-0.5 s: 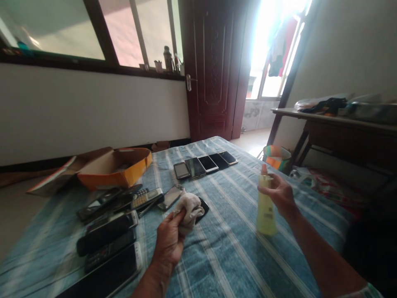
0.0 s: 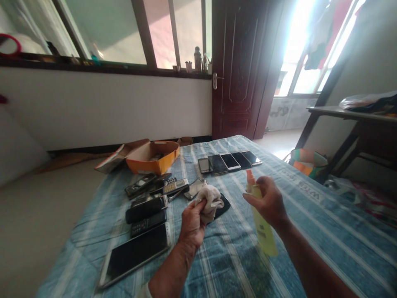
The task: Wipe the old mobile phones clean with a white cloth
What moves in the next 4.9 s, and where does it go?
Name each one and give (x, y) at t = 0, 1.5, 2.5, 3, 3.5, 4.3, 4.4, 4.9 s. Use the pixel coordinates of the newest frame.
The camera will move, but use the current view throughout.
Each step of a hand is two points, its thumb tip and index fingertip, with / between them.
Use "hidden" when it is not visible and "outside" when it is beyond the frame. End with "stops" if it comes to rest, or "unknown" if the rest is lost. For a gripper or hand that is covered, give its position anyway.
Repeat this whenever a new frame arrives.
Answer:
yellow spray bottle: (262, 222) (253, 246) (310, 238) (335, 234) stops
white cloth: (209, 201) (204, 199) (209, 201) (216, 208) (212, 209) (216, 203) (212, 208) (212, 200)
black smartphone: (222, 206) (222, 206) (222, 206) hidden hidden (206, 216) stops
left hand: (208, 200)/(207, 197) (201, 197)/(201, 194) (205, 199)/(208, 198) (212, 203)/(215, 202) (215, 206)/(215, 203) (202, 220)/(201, 207) (201, 223)/(201, 208) (200, 230)/(201, 208)
right hand: (246, 194)/(256, 183) (233, 201)/(222, 183) unknown

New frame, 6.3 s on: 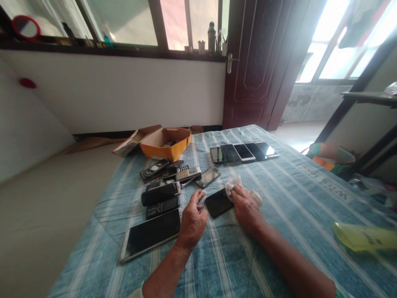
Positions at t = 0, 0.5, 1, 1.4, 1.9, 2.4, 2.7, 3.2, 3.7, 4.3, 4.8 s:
white cloth: (238, 189) (236, 190) (226, 194) (220, 194) (220, 189) (227, 188) (216, 179) (219, 168) (210, 179) stops
black smartphone: (220, 202) (220, 202) (220, 202) (229, 191) (228, 189) (216, 198) (215, 194) (214, 191) (217, 183) (219, 181) (215, 186)
left hand: (202, 210)/(202, 190) (202, 210)/(203, 190) (203, 210)/(203, 190) (212, 212)/(209, 190) (214, 208)/(209, 187) (217, 205)/(215, 195) (210, 197)/(212, 203) (208, 195)/(209, 191) (207, 194)/(208, 194) stops
right hand: (235, 201)/(226, 193) (238, 203)/(229, 197) (228, 207)/(217, 204) (220, 211)/(211, 208) (220, 205)/(211, 201) (227, 195)/(217, 193) (220, 198)/(209, 192) (225, 179)/(216, 177) (209, 194)/(201, 187) (212, 199)/(204, 183) (217, 190)/(213, 194)

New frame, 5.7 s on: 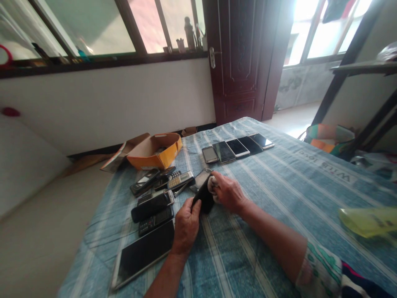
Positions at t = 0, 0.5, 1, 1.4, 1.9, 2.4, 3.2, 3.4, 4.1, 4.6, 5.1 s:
white cloth: (212, 185) (211, 193) (208, 187) (208, 181) (206, 184) (206, 186) (212, 176) (211, 179) (208, 203) (205, 199) (216, 214)
black smartphone: (205, 195) (207, 186) (207, 188) (203, 196) (204, 197) (205, 197) (207, 199) (207, 200) (209, 192) (211, 193) (211, 199)
left hand: (200, 201)/(201, 203) (199, 201)/(201, 202) (200, 200)/(201, 202) (200, 201)/(202, 203) (202, 203)/(204, 201) (204, 205)/(206, 203) (203, 207)/(206, 205) (203, 207)/(207, 206) (202, 207)/(205, 206) (204, 209)/(208, 209) (206, 211)/(209, 211)
right hand: (216, 187)/(211, 184) (210, 205)/(204, 201) (209, 193)/(204, 192) (209, 189)/(204, 185) (209, 190)/(204, 187) (210, 193)/(206, 191) (216, 183)/(211, 183) (215, 188)/(210, 188) (210, 198)/(204, 196) (213, 200)/(209, 202) (217, 198)/(215, 200)

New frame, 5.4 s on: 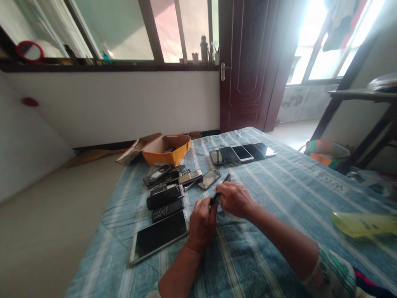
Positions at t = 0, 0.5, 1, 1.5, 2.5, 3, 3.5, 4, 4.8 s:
white cloth: (222, 207) (212, 200) (213, 198) (215, 195) (219, 191) (219, 191) (234, 203) (227, 210) (218, 177)
left hand: (214, 203)/(215, 204) (211, 206)/(214, 211) (211, 206)/(215, 210) (212, 206)/(215, 210) (213, 206)/(214, 212) (213, 206)/(214, 212) (212, 202)/(213, 198) (214, 192)/(216, 189) (218, 186)/(221, 186)
right hand: (223, 194)/(218, 195) (217, 202)/(214, 204) (216, 204)/(211, 201) (218, 199)/(214, 198) (222, 195)/(220, 197) (222, 195)/(219, 197) (228, 186)/(223, 188) (225, 190)/(215, 188) (224, 181)/(216, 179)

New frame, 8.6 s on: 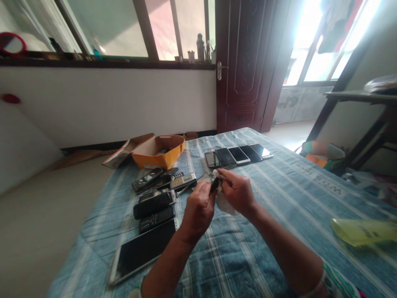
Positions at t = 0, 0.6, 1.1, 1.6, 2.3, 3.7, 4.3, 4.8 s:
white cloth: (225, 202) (227, 203) (227, 204) (223, 204) (230, 209) (228, 205) (232, 204) (230, 206)
right hand: (223, 182)/(213, 175) (226, 181)/(216, 175) (225, 182)/(216, 179) (224, 184)/(216, 182) (229, 186)/(223, 184) stops

